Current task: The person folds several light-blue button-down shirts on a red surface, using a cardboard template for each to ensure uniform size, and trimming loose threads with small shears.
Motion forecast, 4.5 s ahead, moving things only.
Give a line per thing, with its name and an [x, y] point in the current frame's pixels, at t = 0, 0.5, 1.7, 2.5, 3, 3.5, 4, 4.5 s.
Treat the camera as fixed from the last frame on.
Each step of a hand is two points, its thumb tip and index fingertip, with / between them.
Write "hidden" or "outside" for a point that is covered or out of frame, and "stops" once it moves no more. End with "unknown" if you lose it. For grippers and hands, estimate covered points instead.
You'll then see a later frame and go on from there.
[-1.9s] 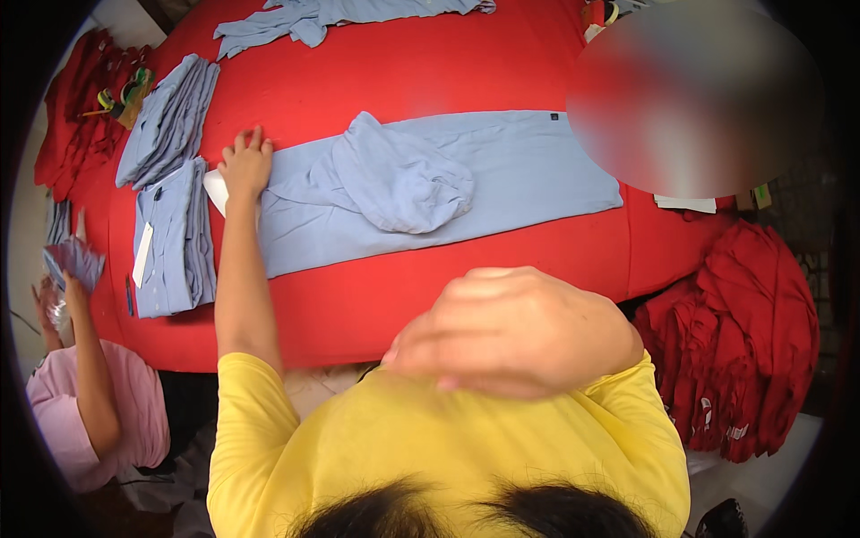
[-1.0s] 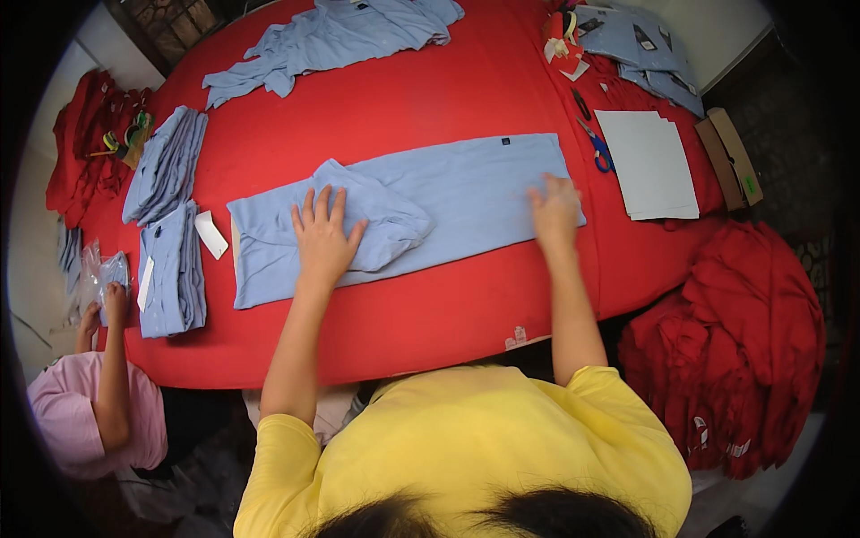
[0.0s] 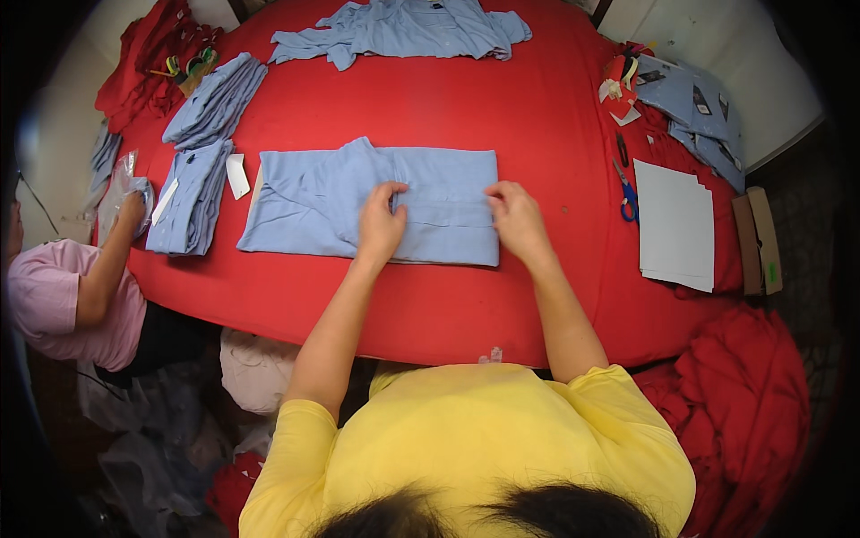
light-blue button-down shirt: [379, 204] [358, 204] [330, 203] [439, 176] [438, 181] [437, 180] [431, 181] [429, 183]
left hand: [402, 208]/[399, 187] [482, 192]/[453, 186] [284, 193]/[274, 199] [395, 258]/[394, 239] [379, 299]/[373, 289] [387, 225]/[378, 232] [383, 226]/[369, 243] [390, 234]/[366, 249]
right hand: [485, 201]/[484, 191] [475, 203]/[471, 203] [358, 210]/[374, 174] [393, 196]/[395, 160] [509, 224]/[513, 211] [490, 228]/[502, 225] [484, 229]/[500, 238] [485, 229]/[496, 232]

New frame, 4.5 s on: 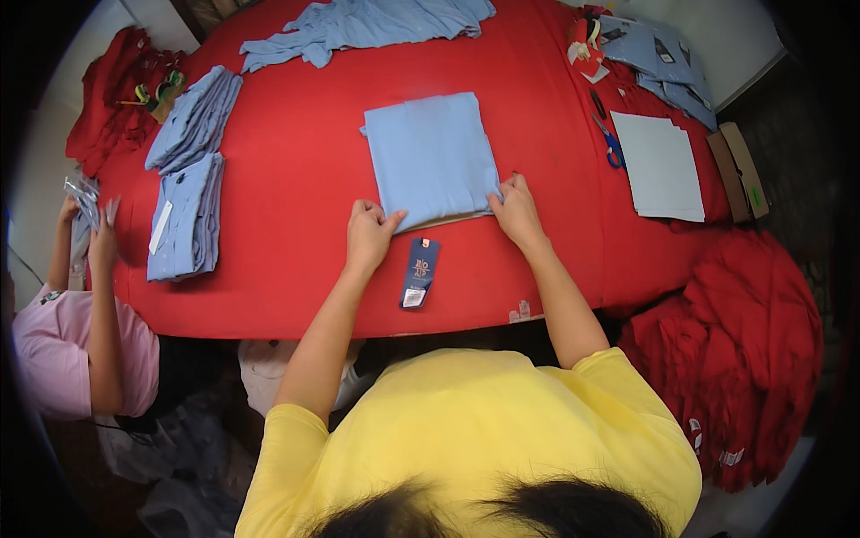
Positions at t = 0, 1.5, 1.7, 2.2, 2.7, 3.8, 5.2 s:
light-blue button-down shirt: [431, 159] [399, 218] [396, 217] [335, 192] [189, 214] [175, 224] [175, 224]
light-blue button-down shirt: [383, 23] [383, 23] [383, 23] [383, 23] [383, 23] [391, 121] [448, 334]
left hand: [402, 213]/[381, 232] [342, 152]/[339, 157] [344, 156]/[337, 156] [287, 185]/[293, 147] [178, 182]/[167, 171] [320, 142]/[304, 131] [126, 315]/[109, 289]
right hand: [490, 194]/[500, 197] [446, 141]/[449, 134] [448, 157]/[448, 143] [404, 162]/[387, 122] [206, 189]/[203, 161] [405, 114]/[410, 90] [714, 216]/[713, 222]

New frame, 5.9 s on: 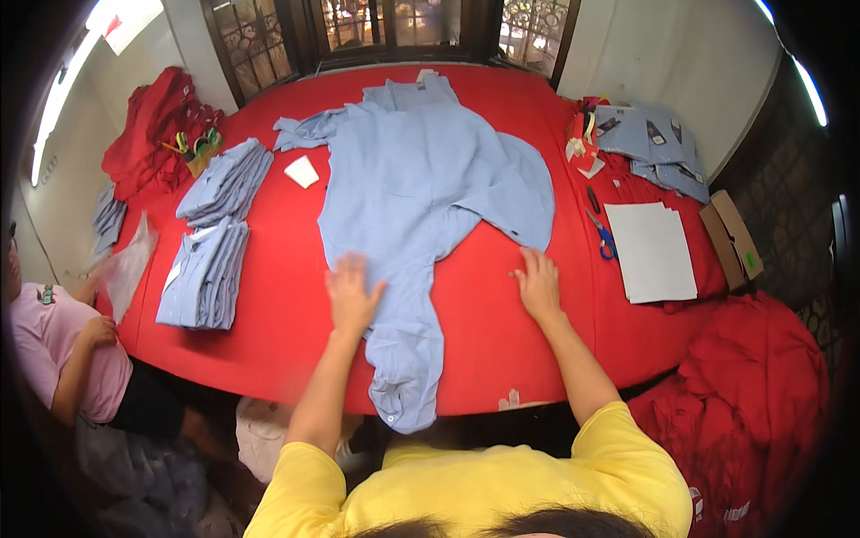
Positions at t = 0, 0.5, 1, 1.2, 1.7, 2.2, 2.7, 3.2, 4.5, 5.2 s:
light-blue button-down shirt: [417, 182] [427, 245] [427, 289] [428, 287] [433, 287] [425, 286] [427, 291] [432, 296] [447, 292] [447, 292]
cardboard template sheet: [650, 252] [650, 252] [650, 252] [650, 252] [650, 252] [650, 252] [650, 252] [650, 252] [672, 257] [343, 286]
left hand: [385, 284]/[367, 257] [295, 319]/[288, 316] [328, 325]/[312, 308] [326, 340]/[306, 320] [330, 229]/[329, 216] [337, 223]/[329, 207] [298, 221]/[293, 225] [295, 315]/[282, 305] [314, 275]/[301, 260] [275, 278]/[273, 274]
right hand: [519, 271]/[525, 248] [588, 306]/[589, 306] [562, 283]/[563, 267] [559, 301]/[562, 283] [514, 196]/[519, 188] [525, 212]/[535, 193] [524, 214]/[542, 198] [541, 296]/[550, 267] [639, 258]/[643, 246] [378, 243]/[368, 235]

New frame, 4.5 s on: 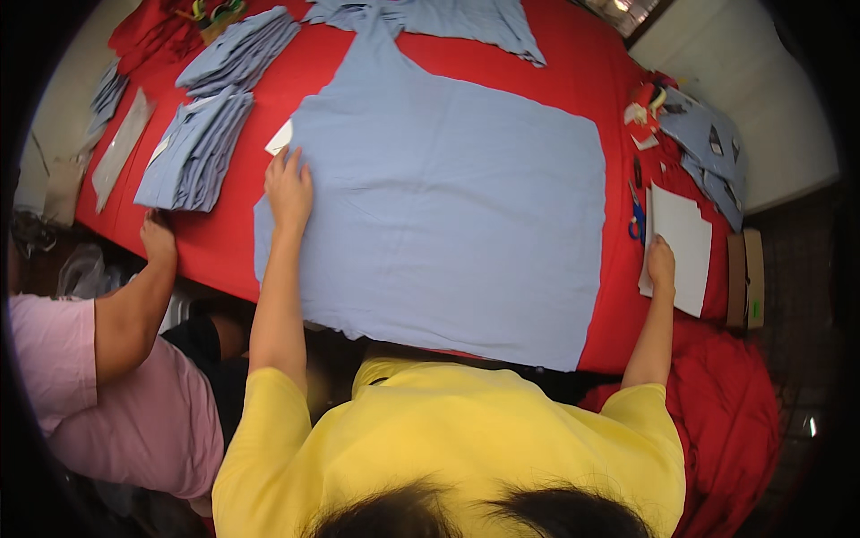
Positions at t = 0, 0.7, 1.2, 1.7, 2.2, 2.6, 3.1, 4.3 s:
light-blue button-down shirt: [437, 215] [437, 215] [437, 215] [431, 202] [405, 221] [418, 228] [419, 243] [410, 234]
cardboard template sheet: [675, 249] [318, 186] [311, 182] [317, 178] [366, 213] stops
left hand: [293, 172]/[281, 154] [248, 172]/[247, 168] [305, 200]/[292, 171] [332, 176]/[309, 150] [322, 180]/[301, 156] [299, 180]/[298, 145] [306, 181]/[318, 169] [307, 204]/[305, 183]
right hand: [643, 236]/[649, 225] [373, 145]/[363, 134] [365, 135]/[350, 126] [380, 88]/[381, 69] [317, 118]/[321, 104] [355, 256]/[346, 239] [571, 167]/[573, 159] [604, 172]/[615, 162]

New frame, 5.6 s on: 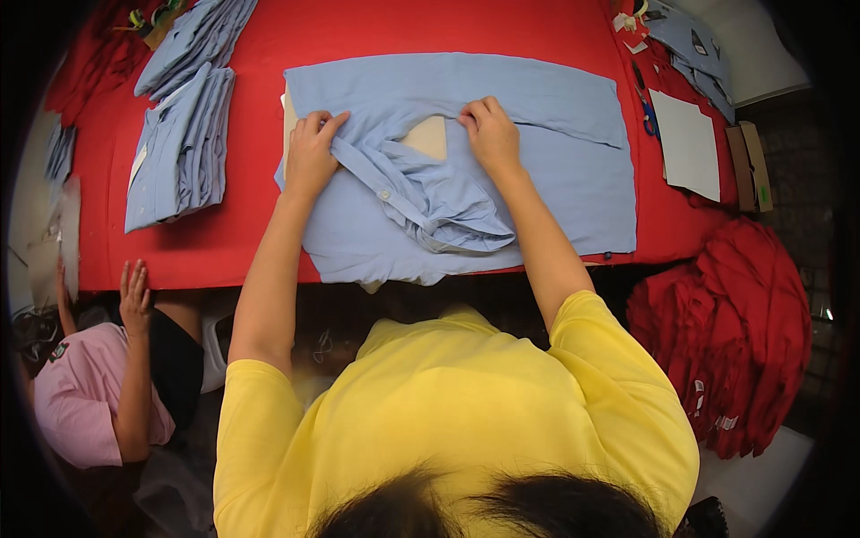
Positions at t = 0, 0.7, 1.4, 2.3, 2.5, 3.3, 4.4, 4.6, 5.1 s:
light-blue button-down shirt: [464, 168] [457, 163] [460, 163] [457, 112] [461, 118] [452, 118] [472, 112] [472, 112] [463, 116]
left hand: [340, 145]/[346, 115] [333, 158]/[338, 132] [331, 150]/[338, 125] [331, 111]/[316, 111] [326, 106]/[311, 116] [475, 246]/[491, 206] [379, 133]/[383, 125] [356, 119]/[353, 102] [321, 100]/[298, 80]
right hand: [466, 116]/[469, 111] [485, 222]/[474, 205] [398, 305]/[419, 309] [599, 197]/[603, 191] [631, 133]/[629, 134] [621, 142]/[621, 138] [613, 424]/[577, 435] [646, 334]/[608, 331] [573, 91]/[584, 77]

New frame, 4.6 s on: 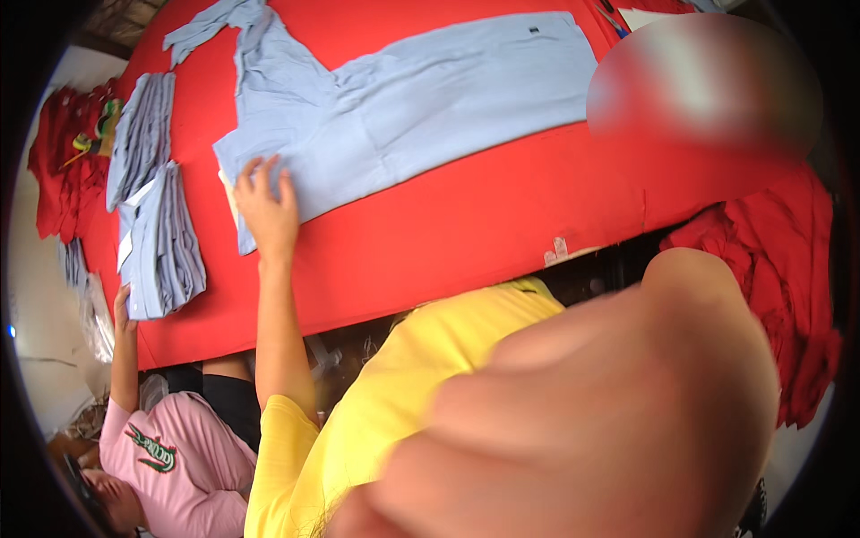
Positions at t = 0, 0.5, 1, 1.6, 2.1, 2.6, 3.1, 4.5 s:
light-blue button-down shirt: [403, 114] [404, 116] [380, 132] [395, 112] [416, 114] [396, 118] [350, 130] [333, 138]
left hand: [287, 171]/[279, 156] [259, 155]/[231, 146] [274, 176]/[240, 140] [263, 178]/[270, 156] [335, 128]/[329, 104] [425, 139]/[407, 98] [390, 123]/[387, 91] [443, 49]/[420, 38]
right hand: [566, 440]/[508, 438] [527, 40]/[536, 20] [262, 38]/[248, 39] [451, 134]/[412, 131] [579, 80]/[596, 66] [558, 62]/[572, 45] [484, 81]/[477, 70] [444, 104]/[438, 90]

